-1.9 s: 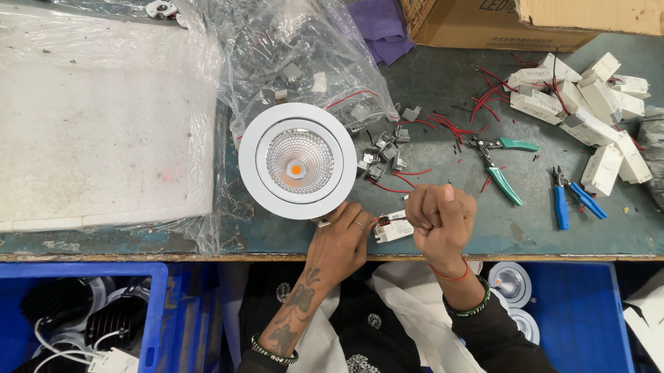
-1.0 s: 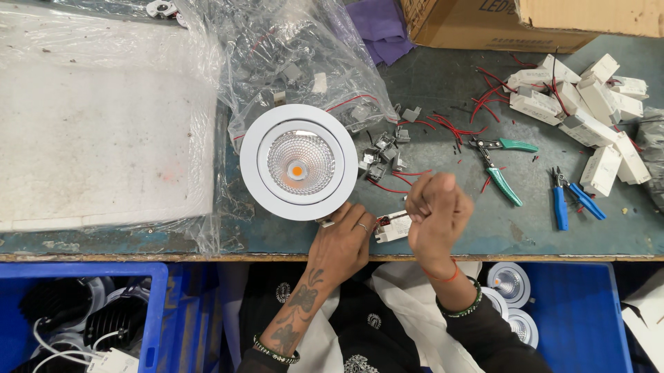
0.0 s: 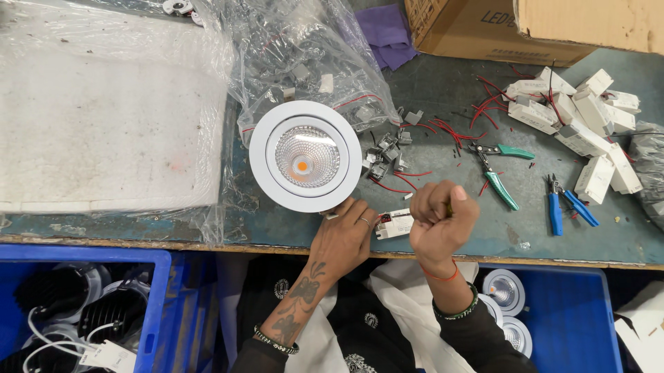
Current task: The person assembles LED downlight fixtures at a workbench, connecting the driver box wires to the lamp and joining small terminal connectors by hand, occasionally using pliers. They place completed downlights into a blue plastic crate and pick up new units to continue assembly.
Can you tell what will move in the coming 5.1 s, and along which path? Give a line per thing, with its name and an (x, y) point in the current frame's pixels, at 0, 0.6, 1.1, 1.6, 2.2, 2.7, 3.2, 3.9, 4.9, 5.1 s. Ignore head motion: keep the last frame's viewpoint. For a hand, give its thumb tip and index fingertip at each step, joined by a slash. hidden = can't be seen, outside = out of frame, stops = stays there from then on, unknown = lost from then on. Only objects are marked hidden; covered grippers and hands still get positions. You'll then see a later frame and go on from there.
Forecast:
white rectangular LED driver box: (397, 223) (402, 223) (407, 218) (409, 215) (435, 207) (431, 209) (436, 199) (440, 189) (446, 183) (449, 182)
yellow-handled screwdriver: (444, 210) hidden hidden hidden (513, 222) (448, 215) (449, 213) (462, 211) (465, 205) (466, 205)
left hand: (369, 226)/(369, 219) (374, 227)/(377, 218) (381, 220)/(388, 211) (388, 215)/(396, 208) (405, 206)/(404, 202) (411, 206)/(412, 200) (414, 202)/(414, 197) (404, 197)/(404, 191) (412, 195)/(412, 190) (416, 194)/(417, 188)
right hand: (460, 189)/(441, 214) (460, 189)/(441, 213) (461, 183)/(444, 208) (463, 181)/(446, 206) (492, 206)/(483, 216) (426, 204)/(428, 192) (428, 200)/(428, 193) (423, 209)/(434, 186) (429, 204)/(440, 182) (431, 202)/(441, 182)

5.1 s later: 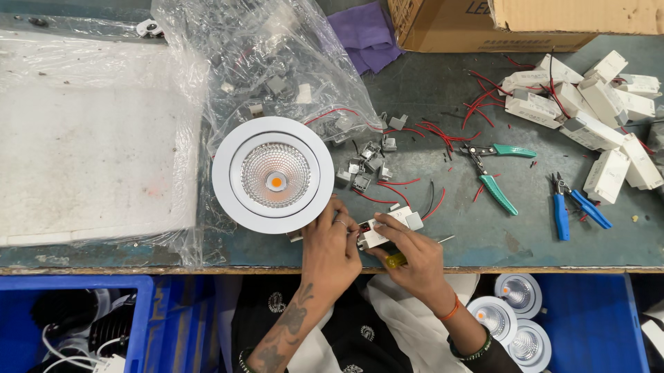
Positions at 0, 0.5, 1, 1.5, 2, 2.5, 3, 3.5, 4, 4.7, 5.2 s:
yellow-handled screwdriver: (409, 255) (466, 230) (423, 219) (418, 224) (422, 218) (438, 215) (439, 217) (455, 220) (443, 217) (432, 207) (440, 208)
left hand: (353, 238)/(352, 232) (360, 237)/(361, 231) (362, 240)/(361, 234) (364, 240)/(364, 232) (367, 238)/(371, 228) (367, 236)/(373, 222) (359, 240)/(376, 231) (361, 240)/(369, 230) (368, 237)/(364, 228) (370, 221)/(367, 215) (373, 218)/(367, 212)
right hand: (369, 249)/(377, 226) (503, 223)/(456, 235) (453, 186)/(423, 222) (444, 194)/(421, 227) (442, 202)/(420, 227) (456, 194)/(433, 222) (455, 197)/(434, 223) (475, 194)/(448, 223) (461, 190)/(439, 221) (449, 191)/(431, 217) (458, 190)/(437, 216)

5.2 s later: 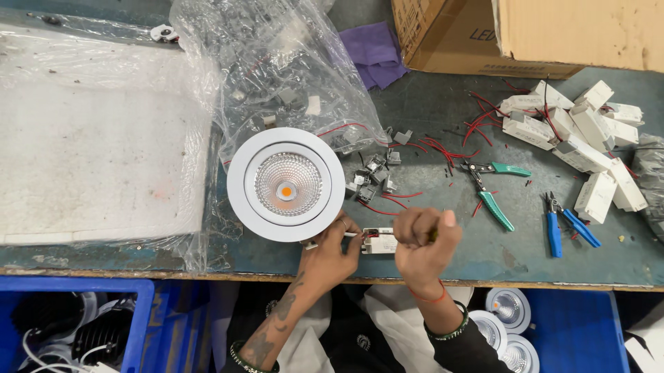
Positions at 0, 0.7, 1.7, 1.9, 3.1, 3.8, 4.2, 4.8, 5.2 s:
white rectangular LED driver box: (382, 241) (384, 239) (400, 241) (400, 241) (400, 241) (392, 246) (389, 246) (389, 250) (386, 257)
yellow-handled screwdriver: (428, 234) (422, 231) (480, 221) (449, 183) stops
small grey terminal cover: hidden hidden hidden hidden (414, 181) (372, 240) (369, 238) (374, 248) (373, 255)
left hand: (360, 239)/(355, 232) (368, 236)/(362, 233) (362, 233)/(362, 224) (360, 240)/(362, 225) (361, 245)/(364, 239) (352, 251)/(360, 240) (350, 252)/(357, 237) (362, 256)/(359, 246) (360, 260)/(360, 255)
right hand: (448, 215)/(425, 241) (443, 210)/(422, 237) (497, 217)/(462, 228) (428, 180)/(439, 179) (418, 194)/(407, 175) (383, 250)/(372, 231) (378, 248)/(375, 236) (378, 267)/(379, 243) (370, 267)/(378, 247)

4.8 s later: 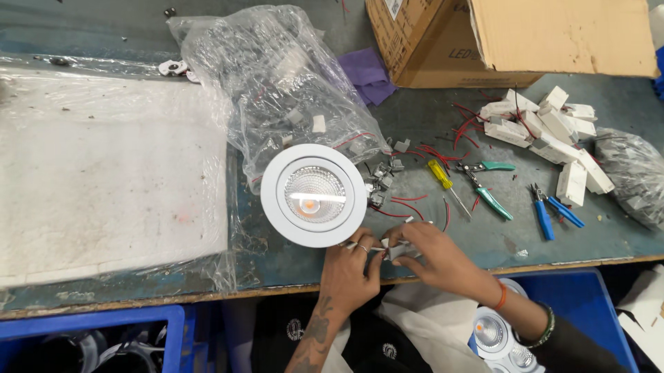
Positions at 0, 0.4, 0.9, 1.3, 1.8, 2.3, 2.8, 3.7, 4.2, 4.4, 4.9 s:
white round LED downlight with black heatsink: (313, 195) (313, 195) (313, 195) (313, 195) (327, 187) (328, 173) (292, 219) outside outside outside outside
white rectangular LED driver box: (403, 249) (401, 256) (398, 258) (402, 252) (410, 248) (405, 233) (345, 273) (218, 359) outside outside outside
left hand: (379, 257)/(375, 247) (378, 260)/(377, 255) (377, 259)/(378, 253) (353, 266)/(358, 264) (302, 194)/(270, 177) (340, 211)/(307, 163) (277, 261)/(269, 212) outside outside outside outside
right hand: (396, 265)/(394, 241) (388, 267)/(392, 246) (385, 270)/(395, 254) (386, 261)/(398, 249) (393, 260)/(401, 230) (394, 240)/(406, 221) (313, 227)/(313, 211) (221, 329)/(204, 327) outside outside outside

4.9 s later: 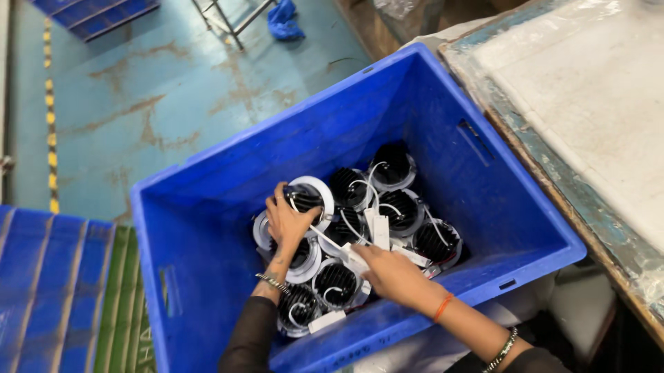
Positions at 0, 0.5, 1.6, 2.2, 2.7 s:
white rectangular LED driver box: (356, 260) (346, 238) (333, 220) stops
left hand: (320, 211)/(284, 182) (315, 199)/(282, 177) (305, 184)/(269, 204) (294, 201)/(273, 178) (315, 200)/(289, 175)
right hand: (362, 276)/(353, 242) (361, 271)/(335, 244) (372, 263)/(367, 256) (371, 268)/(363, 258) (367, 260)/(361, 252)

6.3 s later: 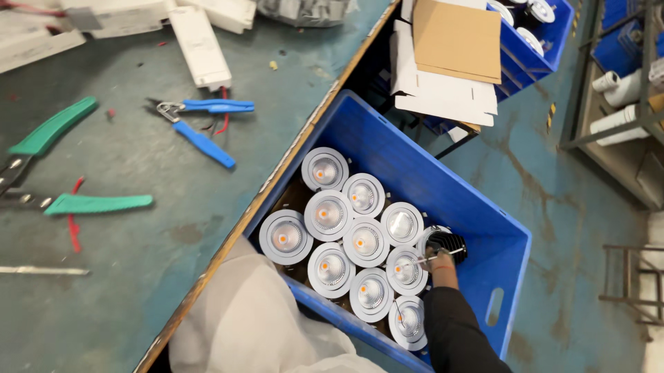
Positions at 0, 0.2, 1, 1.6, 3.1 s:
white round LED downlight with black heatsink: (441, 247) (441, 249) (242, 222) outside outside
right hand: (445, 239)/(431, 241) (467, 230)/(456, 235) (480, 185)/(416, 209) outside outside

